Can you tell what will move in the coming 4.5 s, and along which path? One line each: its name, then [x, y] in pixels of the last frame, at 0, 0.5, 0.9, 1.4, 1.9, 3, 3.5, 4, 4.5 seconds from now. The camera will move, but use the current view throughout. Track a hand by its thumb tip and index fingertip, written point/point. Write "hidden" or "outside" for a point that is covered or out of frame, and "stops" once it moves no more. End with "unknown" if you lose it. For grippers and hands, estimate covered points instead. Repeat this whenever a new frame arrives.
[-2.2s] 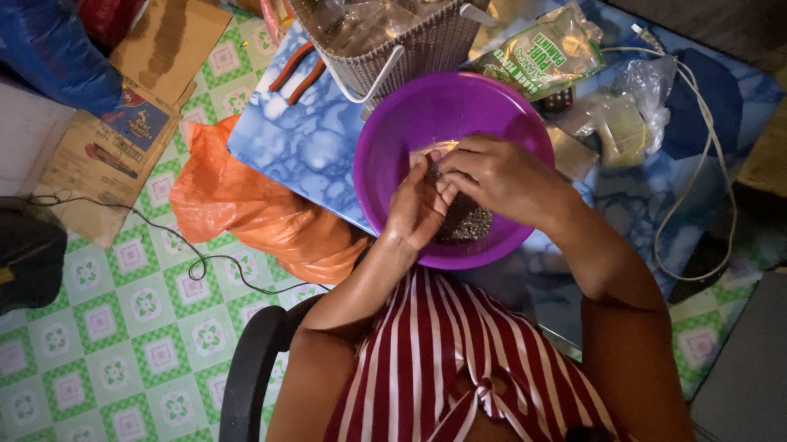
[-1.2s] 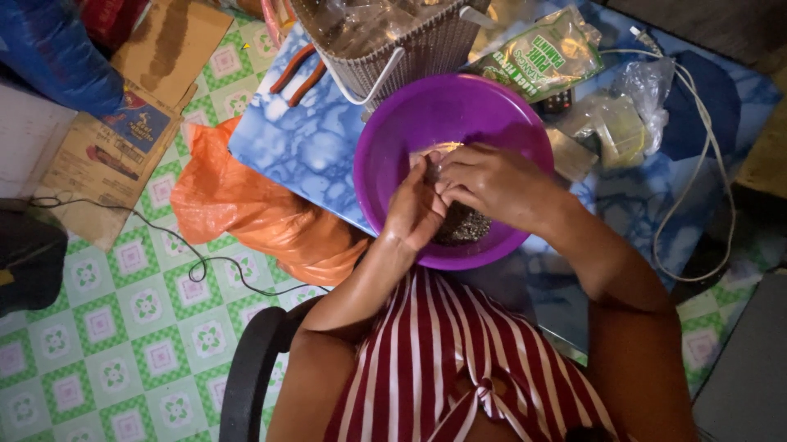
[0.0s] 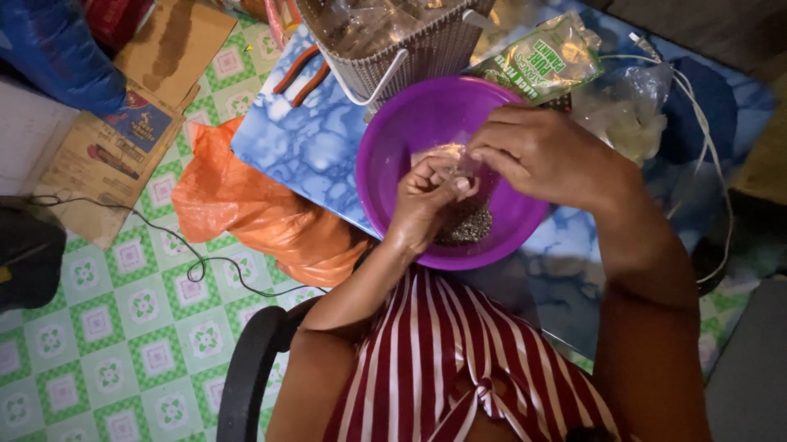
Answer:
small clear plastic sachet of peppercorns: [462, 169] [473, 171] [451, 155] [441, 135] [461, 147] [456, 111] [478, 123] [483, 119] [462, 133]
left hand: [463, 181]/[454, 161] [464, 171]/[467, 152] [431, 142]/[432, 142] [422, 135]/[427, 129] [453, 151]/[449, 143] [449, 113]/[441, 109] [470, 136]/[467, 123] [467, 135]/[466, 133] [473, 153]/[462, 119]
right hand: [478, 154]/[483, 156] [485, 162]/[488, 163] [517, 144]/[511, 128] [487, 161]/[487, 133] [475, 144]/[476, 116] [484, 162]/[486, 154] [472, 145]/[481, 129] [496, 121]/[489, 137] [485, 124]/[475, 132]

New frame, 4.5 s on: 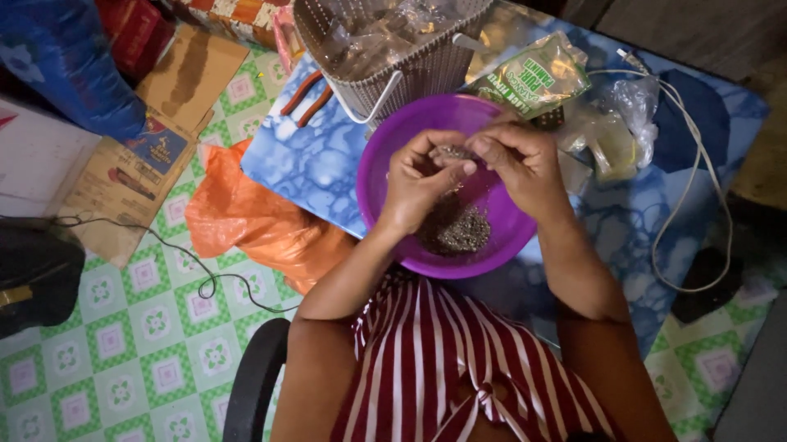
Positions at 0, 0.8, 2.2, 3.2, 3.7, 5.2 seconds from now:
small clear plastic sachet of peppercorns: [457, 150] [452, 147] [450, 152] [442, 155] [447, 160] [458, 166]
left hand: [468, 168]/[457, 137] [455, 173]/[437, 139] [453, 176]/[437, 138] [443, 176]/[428, 143] [450, 190]/[436, 140] [450, 177]/[447, 168]
right hand: [477, 141]/[469, 149] [470, 149]/[468, 151] [470, 153]/[467, 153] [467, 160]/[462, 154] [471, 157]/[467, 150] [472, 170]/[472, 165]

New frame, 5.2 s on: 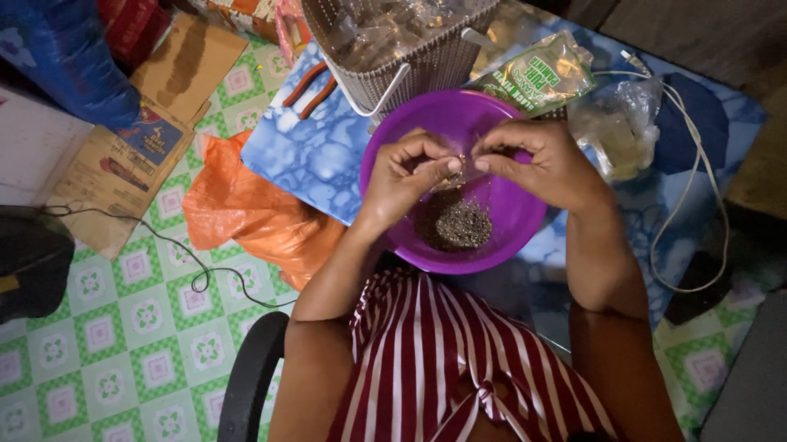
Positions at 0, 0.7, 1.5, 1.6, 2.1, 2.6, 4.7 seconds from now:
small clear plastic sachet of peppercorns: [465, 160] [471, 157] [467, 143] [467, 143] [466, 148] [466, 145] [471, 144]
left hand: [457, 170]/[454, 161] [465, 165]/[460, 154] [456, 147]/[451, 146] [458, 149]/[451, 148] [460, 151]/[455, 149] [452, 150]/[451, 145] [468, 141]/[463, 126]
right hand: [479, 164]/[480, 158] [476, 163]/[476, 154] [482, 144]/[481, 145] [481, 147]/[483, 146] [476, 154]/[480, 152] [479, 150]/[479, 148] [631, 169]/[657, 140]

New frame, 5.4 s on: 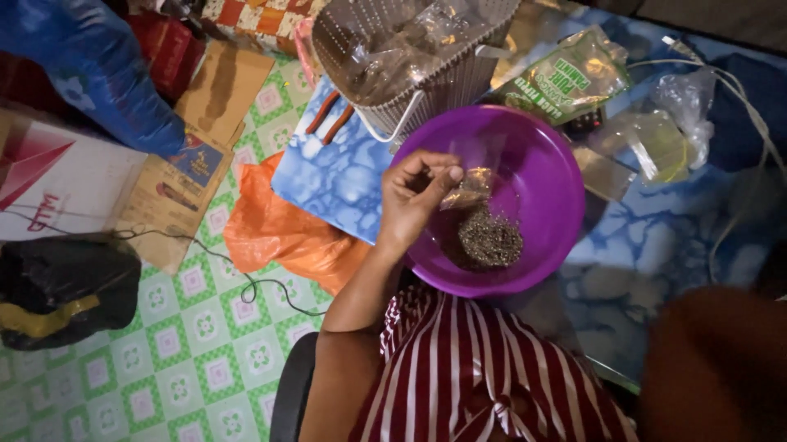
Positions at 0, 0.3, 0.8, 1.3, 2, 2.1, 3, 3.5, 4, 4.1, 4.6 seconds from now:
small clear plastic sachet of peppercorns: [473, 169] [473, 178] [466, 192] [465, 184] [464, 181] [463, 182] [474, 188] [470, 187] [471, 200] [472, 201] [464, 194]
left hand: [461, 170]/[456, 158] [460, 178]/[456, 168] [455, 180]/[458, 167] [457, 183]/[454, 154] [438, 172]/[449, 151] [430, 168]/[448, 153] [462, 172]/[465, 168] [468, 184]/[468, 178] [468, 198]/[469, 194] [466, 198]/[469, 196] [452, 188]/[454, 188]
right hand: [703, 236]/[715, 191] [528, 191]/[535, 157] [479, 184]/[478, 185] [485, 178]/[477, 184] [487, 171]/[486, 180] [485, 172]/[484, 181] [487, 181]/[489, 191] [477, 183]/[479, 172] [485, 188]/[484, 193] [486, 190]/[485, 195] [503, 185]/[503, 177]

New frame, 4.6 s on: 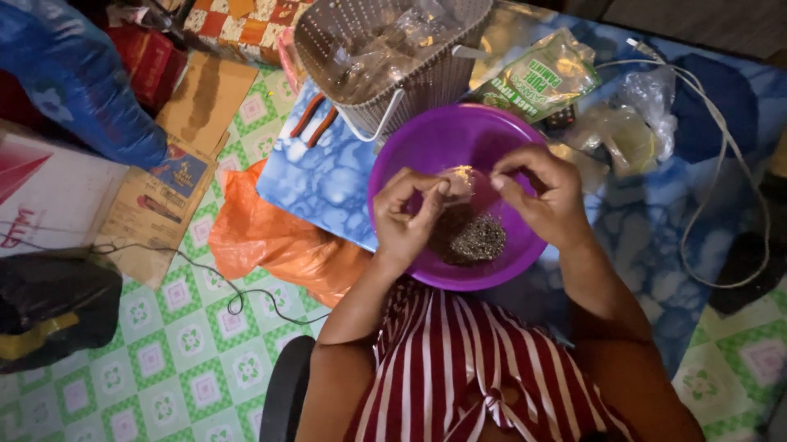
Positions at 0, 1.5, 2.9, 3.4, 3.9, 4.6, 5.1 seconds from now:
small clear plastic sachet of peppercorns: [455, 193] [460, 190] [454, 185] [451, 185] [443, 189] [454, 210] [455, 211]
left hand: [443, 187]/[445, 187] [429, 176]/[431, 178] [447, 178]/[447, 189] [419, 186]/[421, 192] [439, 193]/[439, 178] [444, 203]/[445, 205] [434, 199]/[435, 196]
right hand: [492, 183]/[492, 175] [492, 184]/[488, 189] [468, 183]/[464, 176] [487, 175]/[482, 166] [462, 188]/[456, 187] [462, 204]/[460, 207] [476, 200]/[475, 203]

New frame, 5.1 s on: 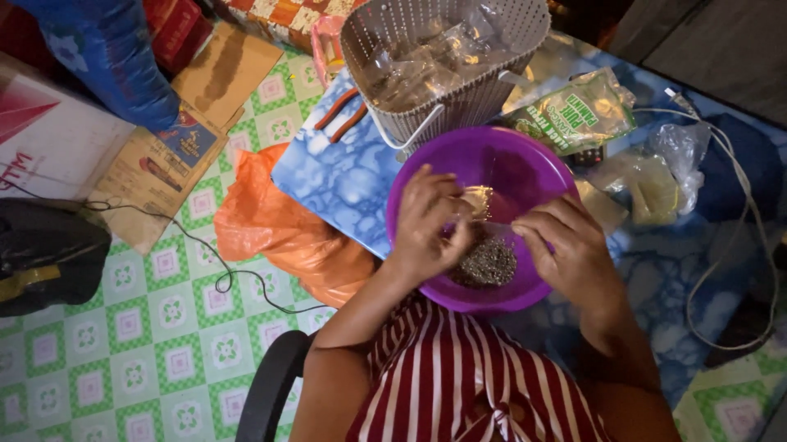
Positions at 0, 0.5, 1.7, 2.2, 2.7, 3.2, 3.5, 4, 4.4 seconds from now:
small clear plastic sachet of peppercorns: [492, 230] [498, 233] [492, 243] [499, 247] [491, 248] [492, 253] [487, 250] [487, 252] [495, 244]
left hand: [472, 214]/[472, 210] [489, 224]/[487, 220] [488, 235]/[485, 239] [479, 244]/[473, 249] [487, 246]/[481, 249] [483, 250]/[478, 256] [470, 251]/[464, 256] [475, 250]/[473, 243] [492, 241]/[494, 236]
right hand: [517, 223]/[514, 225] [515, 226]/[510, 228] [508, 231]/[504, 238] [529, 232]/[524, 240] [500, 243]/[497, 238] [514, 246]/[508, 250] [550, 223]/[545, 226] [513, 242]/[503, 242] [502, 243]/[498, 242]

